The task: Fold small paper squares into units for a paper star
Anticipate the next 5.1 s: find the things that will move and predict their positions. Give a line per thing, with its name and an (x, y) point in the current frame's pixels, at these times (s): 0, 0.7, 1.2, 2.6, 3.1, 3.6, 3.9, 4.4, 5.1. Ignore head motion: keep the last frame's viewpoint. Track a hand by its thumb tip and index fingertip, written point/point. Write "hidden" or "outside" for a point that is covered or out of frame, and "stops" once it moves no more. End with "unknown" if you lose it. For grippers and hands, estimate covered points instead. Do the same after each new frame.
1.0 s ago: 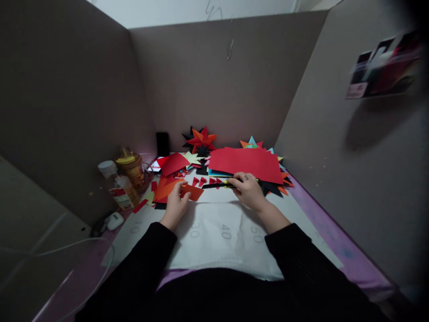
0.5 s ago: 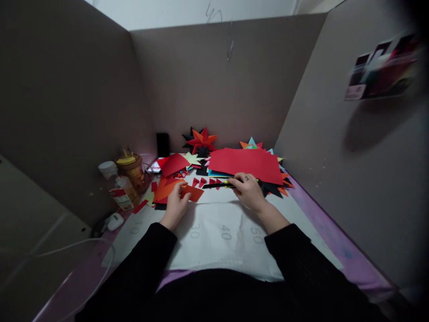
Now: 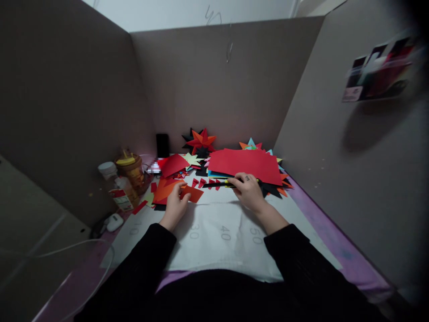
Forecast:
black and yellow utility knife: (227, 184) (226, 186) (224, 198) (209, 214) (253, 190) (260, 195) stops
small orange paper square: (192, 194) (193, 194) (192, 202) hidden (191, 205) (195, 201) (200, 204) (212, 196) (201, 199)
right hand: (236, 186)/(228, 181) (235, 188)/(226, 183) (226, 197)/(217, 195) (209, 217)/(201, 212) (256, 190)/(249, 184) (218, 199)/(213, 192) (204, 207)/(204, 199) (212, 200)/(212, 195) (215, 205)/(206, 201)

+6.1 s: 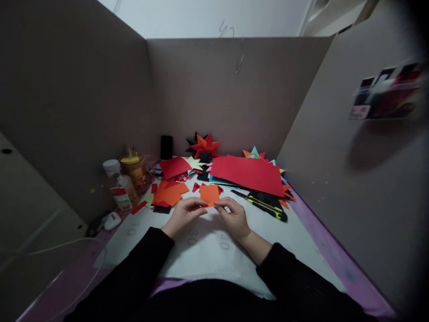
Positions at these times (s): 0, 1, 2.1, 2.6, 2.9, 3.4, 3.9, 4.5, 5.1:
black and yellow utility knife: (262, 205) (262, 205) (262, 205) (262, 205) (262, 205) (262, 205) (257, 200) (228, 205) (231, 210)
small orange paper square: (209, 195) (210, 196) (210, 196) (203, 194) (208, 198) (208, 196) (200, 207) stops
left hand: (207, 211)/(207, 206) (207, 204)/(201, 209) (208, 205)/(197, 203) (204, 204)/(192, 201) (207, 206)/(196, 204) (206, 207)/(194, 201) (190, 203)/(186, 201) (200, 208)/(199, 208) (197, 207)/(196, 208)
right hand: (217, 205)/(214, 205) (214, 204)/(219, 206) (210, 203)/(220, 194) (219, 197)/(224, 195) (206, 205)/(209, 208) (218, 194)/(220, 202) (252, 204)/(251, 197) (224, 206)/(221, 202) (227, 213)/(222, 213)

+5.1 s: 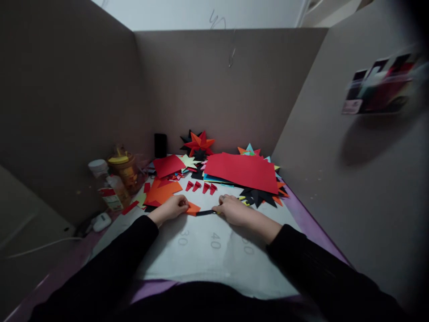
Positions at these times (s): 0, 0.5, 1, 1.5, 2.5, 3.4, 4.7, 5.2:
black and yellow utility knife: (223, 209) (229, 196) (230, 197) (228, 197) (229, 201) (228, 199) (225, 201) (223, 203)
small orange paper square: (192, 209) (197, 198) stops
left hand: (189, 207)/(188, 208) (193, 203)/(194, 204) (199, 207)/(203, 206) (199, 205)/(199, 205) (193, 201)/(197, 199) (193, 206)/(197, 207) (195, 206)/(196, 208) (191, 206)/(196, 208)
right hand: (219, 212)/(214, 212) (223, 198)/(216, 194) (224, 200)/(217, 198) (223, 201)/(215, 199) (224, 205)/(216, 202) (224, 202)/(214, 199) (220, 206)/(212, 203) (216, 208)/(209, 204)

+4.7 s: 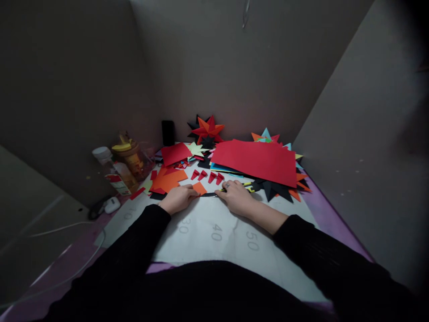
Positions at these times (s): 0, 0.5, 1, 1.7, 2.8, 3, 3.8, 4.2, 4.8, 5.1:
black and yellow utility knife: (228, 192) (225, 194) (236, 181) hidden (275, 195) stops
small orange paper square: (198, 190) (198, 190) (198, 189) (198, 189) (218, 185) (215, 186) (209, 192) (209, 195) (212, 194) (214, 195)
right hand: (224, 196)/(217, 193) (220, 199)/(212, 194) (235, 186)/(226, 181) (243, 189)/(240, 186) (225, 186)/(226, 190) (221, 186)/(224, 190) (222, 195)/(214, 191) (216, 193)/(216, 194) (217, 190)/(219, 192) (218, 189)/(220, 192)

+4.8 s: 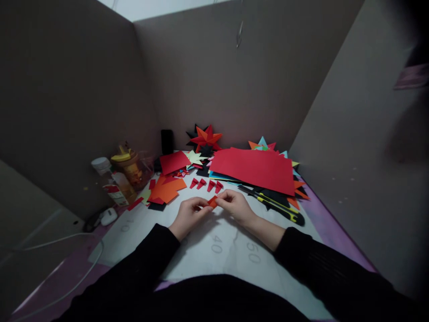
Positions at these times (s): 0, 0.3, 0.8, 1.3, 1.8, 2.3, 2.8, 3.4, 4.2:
left hand: (212, 207)/(211, 208) (212, 207)/(210, 209) (213, 205)/(207, 212) (213, 206)/(207, 213) (209, 203)/(207, 205) (207, 201)/(202, 206) (207, 202)/(200, 206) (206, 201)/(200, 207) (208, 206)/(210, 210)
right hand: (217, 200)/(218, 202) (217, 198)/(220, 201) (216, 200)/(220, 203) (217, 200)/(222, 198) (221, 195)/(225, 189) (219, 197)/(224, 192) (219, 197)/(224, 192) (219, 198)/(223, 192) (218, 201)/(220, 192)

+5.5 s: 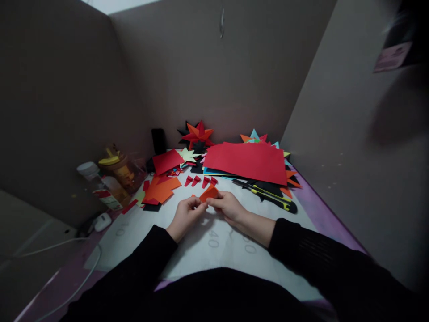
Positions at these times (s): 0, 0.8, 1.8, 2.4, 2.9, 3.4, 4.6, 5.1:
small orange paper square: (209, 194) (206, 199) (205, 203) (205, 207) stops
right hand: (206, 199)/(213, 202) (209, 199)/(211, 191) (209, 198)/(211, 199) (208, 201)/(210, 203) (209, 202)/(211, 204) (208, 201)/(212, 201) (208, 199)/(216, 189) (208, 200)/(216, 191)

